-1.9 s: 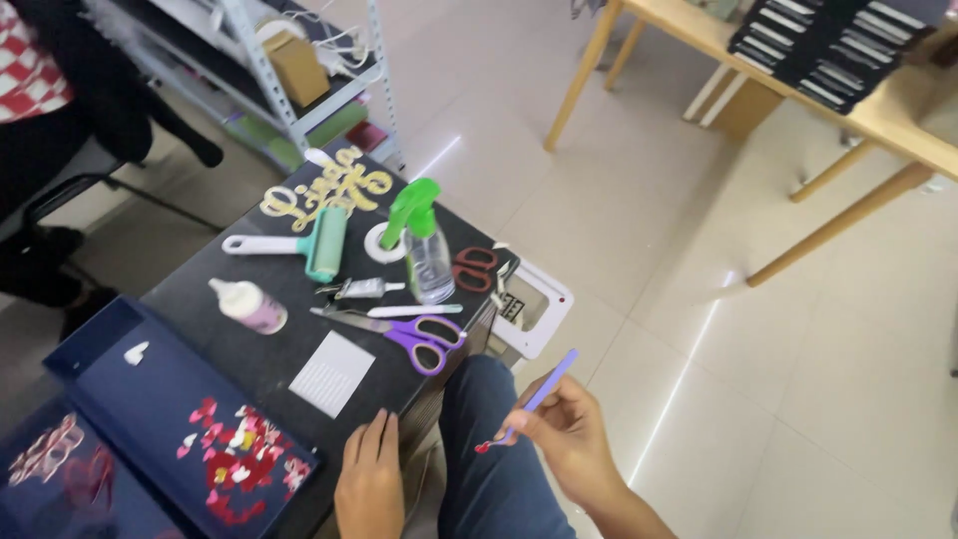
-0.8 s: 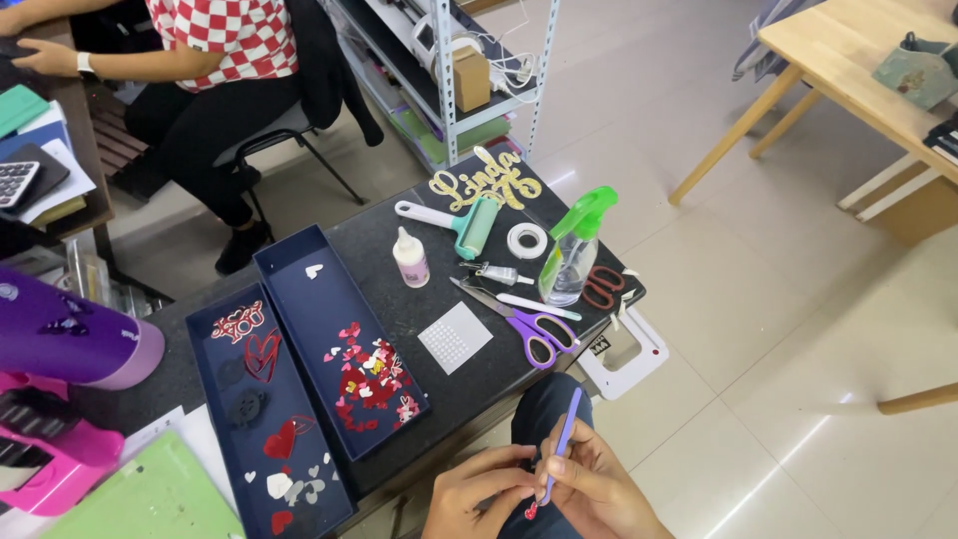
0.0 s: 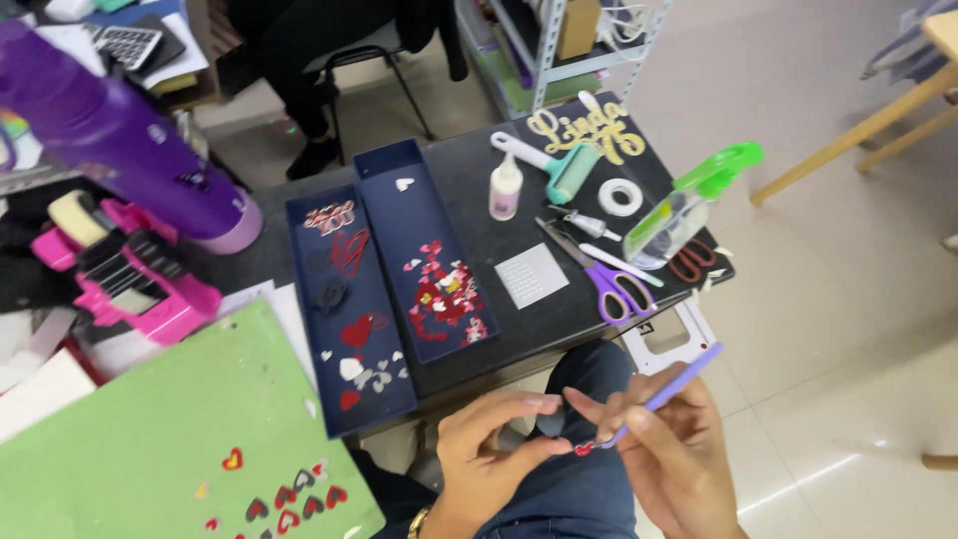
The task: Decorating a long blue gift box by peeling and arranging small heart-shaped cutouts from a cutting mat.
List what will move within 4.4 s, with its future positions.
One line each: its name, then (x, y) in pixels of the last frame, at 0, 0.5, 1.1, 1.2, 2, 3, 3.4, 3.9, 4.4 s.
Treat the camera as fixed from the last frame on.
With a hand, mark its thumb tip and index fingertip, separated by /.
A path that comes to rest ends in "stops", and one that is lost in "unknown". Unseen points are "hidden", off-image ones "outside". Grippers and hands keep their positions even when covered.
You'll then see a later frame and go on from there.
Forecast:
purple tweezers: (662, 395) (622, 434) (624, 441) (626, 443) (648, 485) (575, 433) (554, 435) (533, 412) (517, 394)
small red heart cutout: (582, 448) (532, 486) (529, 494) (530, 495) (528, 471) hidden hidden outside (162, 535)
black heart cutout: (551, 422) (516, 482) (523, 491) (524, 493) (524, 469) (504, 461) (498, 459) outside (162, 535)
left hand: (570, 445)/(543, 403) (548, 508)/(507, 464) (547, 524)/(503, 474) (547, 524)/(504, 475) (549, 504)/(500, 458) (518, 495)/(498, 466) (444, 519)/(439, 497) outside outside/(137, 532)
right hand: (627, 414)/(638, 406) (583, 451)/(599, 442) (581, 461)/(596, 449) (581, 461)/(596, 451) (579, 476)/(612, 468) (531, 477)/(529, 474) (516, 460)/(522, 468) unknown

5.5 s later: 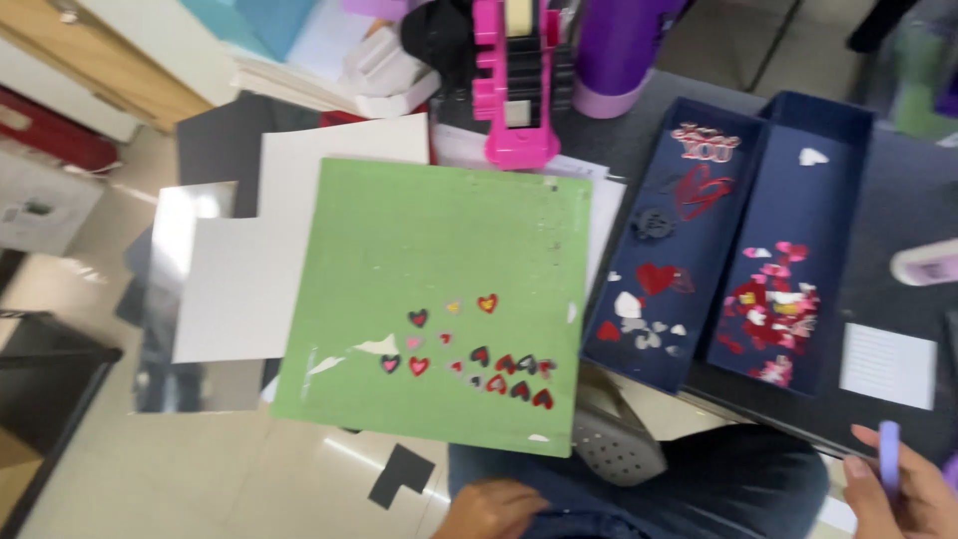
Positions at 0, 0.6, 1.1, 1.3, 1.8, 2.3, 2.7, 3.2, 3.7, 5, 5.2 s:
purple tweezers: (889, 467) (855, 374) (845, 363) stops
large red foil heart: (654, 279) (654, 279) (654, 279) (654, 279) (654, 279) (654, 279) (654, 279) (646, 280) (654, 346) stops
white heart cutout: (627, 305) (627, 305) (627, 305) (627, 305) (627, 305) (627, 305) (630, 347) (635, 354) stops
left hand: (533, 511)/(546, 504) (518, 477)/(536, 450) (515, 477)/(531, 451) (504, 463)/(498, 426) (512, 508)/(506, 507) (597, 525)/(595, 530) (588, 512)/(584, 516) (561, 495)/(566, 499) (562, 497)/(568, 501) (561, 488)/(567, 493) (564, 487)/(570, 492)
right hand: (848, 459)/(858, 429) (859, 378)/(868, 363) (846, 371)/(857, 362) (852, 379)/(861, 371) (730, 333)/(736, 312) (668, 313)/(627, 280) (664, 342)/(617, 313) (682, 314)/(638, 280) (673, 346)/(655, 294) (654, 368)/(617, 323) (653, 372)/(597, 336)

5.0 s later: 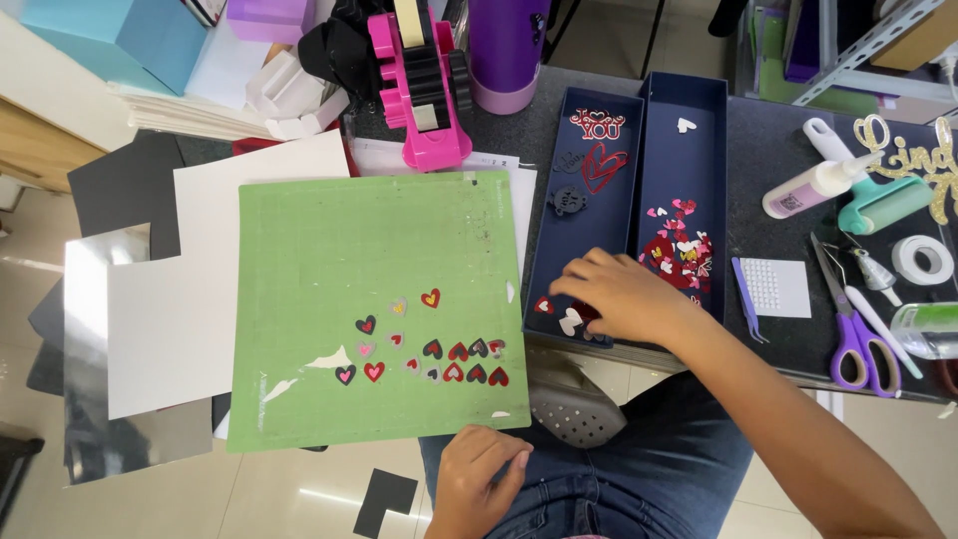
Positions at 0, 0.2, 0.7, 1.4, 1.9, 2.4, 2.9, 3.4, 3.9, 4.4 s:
large red foil heart: (587, 311) (587, 309) (589, 305) (595, 300) (602, 304) (606, 323) (585, 256) (584, 236) (688, 299) (726, 386)
left hand: (522, 449)/(530, 453) (525, 447)/(532, 452) (523, 448)/(529, 453) (526, 446)/(531, 452) (597, 318)/(597, 290) (585, 317)/(601, 308) (568, 258)/(581, 252) (571, 234)/(583, 233) (678, 287)/(690, 283) (712, 376)/(717, 357)
right hand: (592, 329)/(553, 295) (592, 333)/(537, 310) (604, 316)/(587, 293) (602, 301)/(603, 305) (608, 307)/(599, 297) (615, 330)/(609, 311) (753, 303)/(751, 307) (734, 306)/(729, 311) (733, 318)/(735, 305) (766, 376)/(754, 368)

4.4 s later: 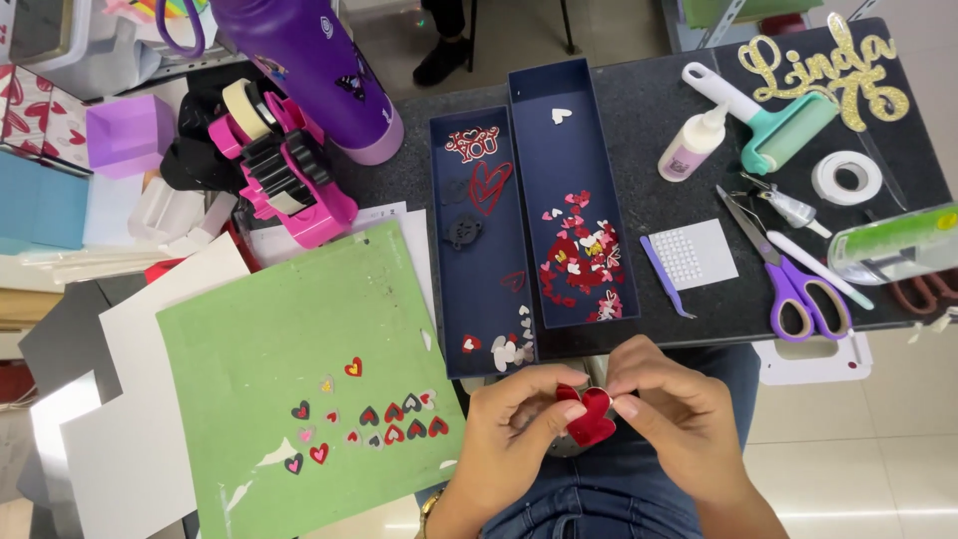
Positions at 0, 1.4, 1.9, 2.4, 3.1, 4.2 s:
large red foil heart: (588, 415) (487, 288) stops
red foil heart: hidden hidden (591, 263) (592, 273) (613, 268) (477, 288)
left hand: (580, 403)/(585, 381) (478, 291)/(481, 283) (567, 253)/(552, 242) (581, 264)/(569, 261) (576, 270)/(591, 255) (418, 344)/(414, 327)
right hand: (616, 399)/(603, 394) (609, 287)/(611, 286) (590, 285)/(593, 258) (596, 294)/(596, 286) (623, 282)/(624, 275) (481, 283)/(477, 282)

